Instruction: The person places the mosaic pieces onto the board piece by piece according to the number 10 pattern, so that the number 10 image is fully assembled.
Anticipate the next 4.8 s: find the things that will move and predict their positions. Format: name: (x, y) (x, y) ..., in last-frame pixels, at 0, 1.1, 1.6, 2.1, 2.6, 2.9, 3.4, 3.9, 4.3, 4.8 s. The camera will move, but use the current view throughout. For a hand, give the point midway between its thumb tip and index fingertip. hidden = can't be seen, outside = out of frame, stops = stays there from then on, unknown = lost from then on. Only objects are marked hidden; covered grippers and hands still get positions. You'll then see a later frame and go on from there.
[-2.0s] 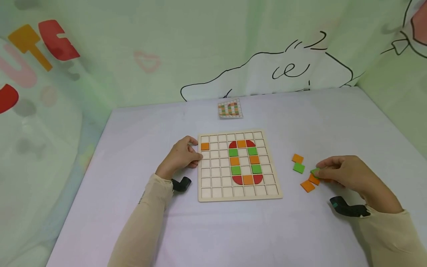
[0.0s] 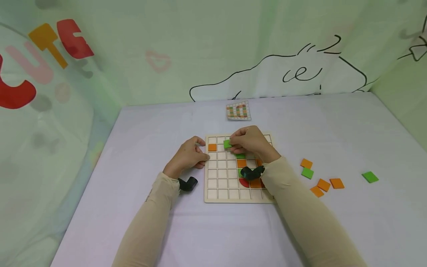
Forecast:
orange square tile: (337, 183) (337, 183) (337, 183) (337, 183) (337, 183) (337, 183) (336, 184) (336, 185) (324, 173) (287, 161)
right hand: (239, 140) (233, 143) (256, 141) (337, 160) (371, 174) (362, 175) (345, 183) (345, 184) (333, 171) (298, 158)

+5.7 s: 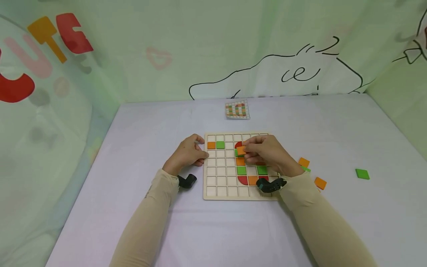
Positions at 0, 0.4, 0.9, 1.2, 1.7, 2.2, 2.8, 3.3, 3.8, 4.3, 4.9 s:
orange square tile: (242, 151) (230, 150) (223, 152) stops
green square tile: (362, 174) (362, 174) (362, 174) (362, 174) (362, 174) (362, 174) (362, 174) (362, 174) (361, 173) (351, 169) (323, 161)
right hand: (253, 147) (242, 147) (234, 148) (232, 148) (233, 144) (261, 143) (351, 162) (370, 173) (370, 174) (359, 167) (333, 158)

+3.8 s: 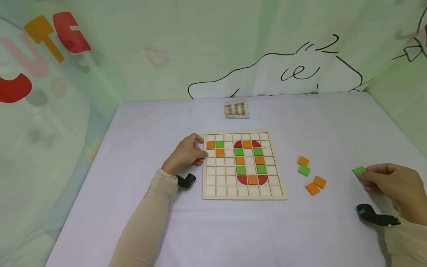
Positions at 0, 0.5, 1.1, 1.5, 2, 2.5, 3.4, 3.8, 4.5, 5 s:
green square tile: (360, 171) (350, 167) (322, 160) (294, 153) (260, 154) (239, 155) (222, 160) stops
right hand: (370, 173) (359, 166) (332, 156) (303, 149) (272, 150) (251, 151) (234, 156) (232, 157) (234, 156) (291, 152)

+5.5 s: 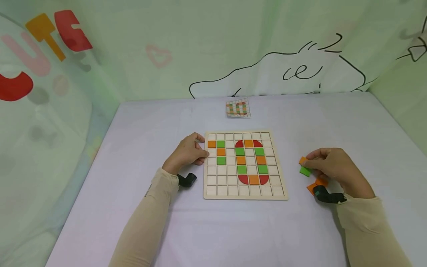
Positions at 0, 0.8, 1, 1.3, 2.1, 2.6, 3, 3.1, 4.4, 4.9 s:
orange square tile: (304, 161) (291, 154) (279, 154) (262, 157) (231, 165) (224, 168) stops
right hand: (312, 162) (300, 151) (288, 150) (273, 153) (242, 161) (235, 165) (234, 166) (234, 166) (312, 169) (309, 172)

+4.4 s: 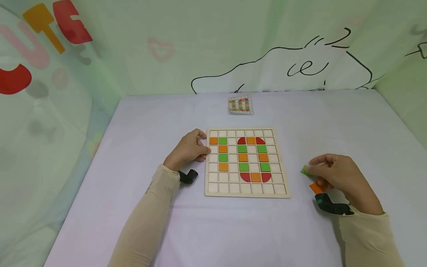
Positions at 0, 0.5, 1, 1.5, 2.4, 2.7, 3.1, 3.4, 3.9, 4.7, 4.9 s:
green square tile: (306, 171) (303, 170) (282, 166) (248, 167) (225, 174) stops
right hand: (315, 167) (312, 171) (292, 162) (260, 164) (237, 171) (236, 172) (237, 172) (237, 171) (269, 164) (333, 178) (331, 181)

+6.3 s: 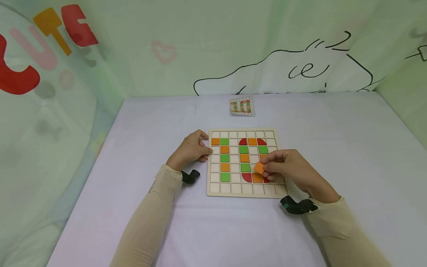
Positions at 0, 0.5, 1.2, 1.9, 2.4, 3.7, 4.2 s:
orange square tile: (260, 168) (241, 172) (237, 176) stops
orange square tile: (317, 188) (317, 188) (317, 188) (317, 188) (317, 188) (281, 170) (245, 169)
right hand: (271, 166) (253, 169) (248, 173) (257, 170) (313, 177) (290, 166) (256, 166)

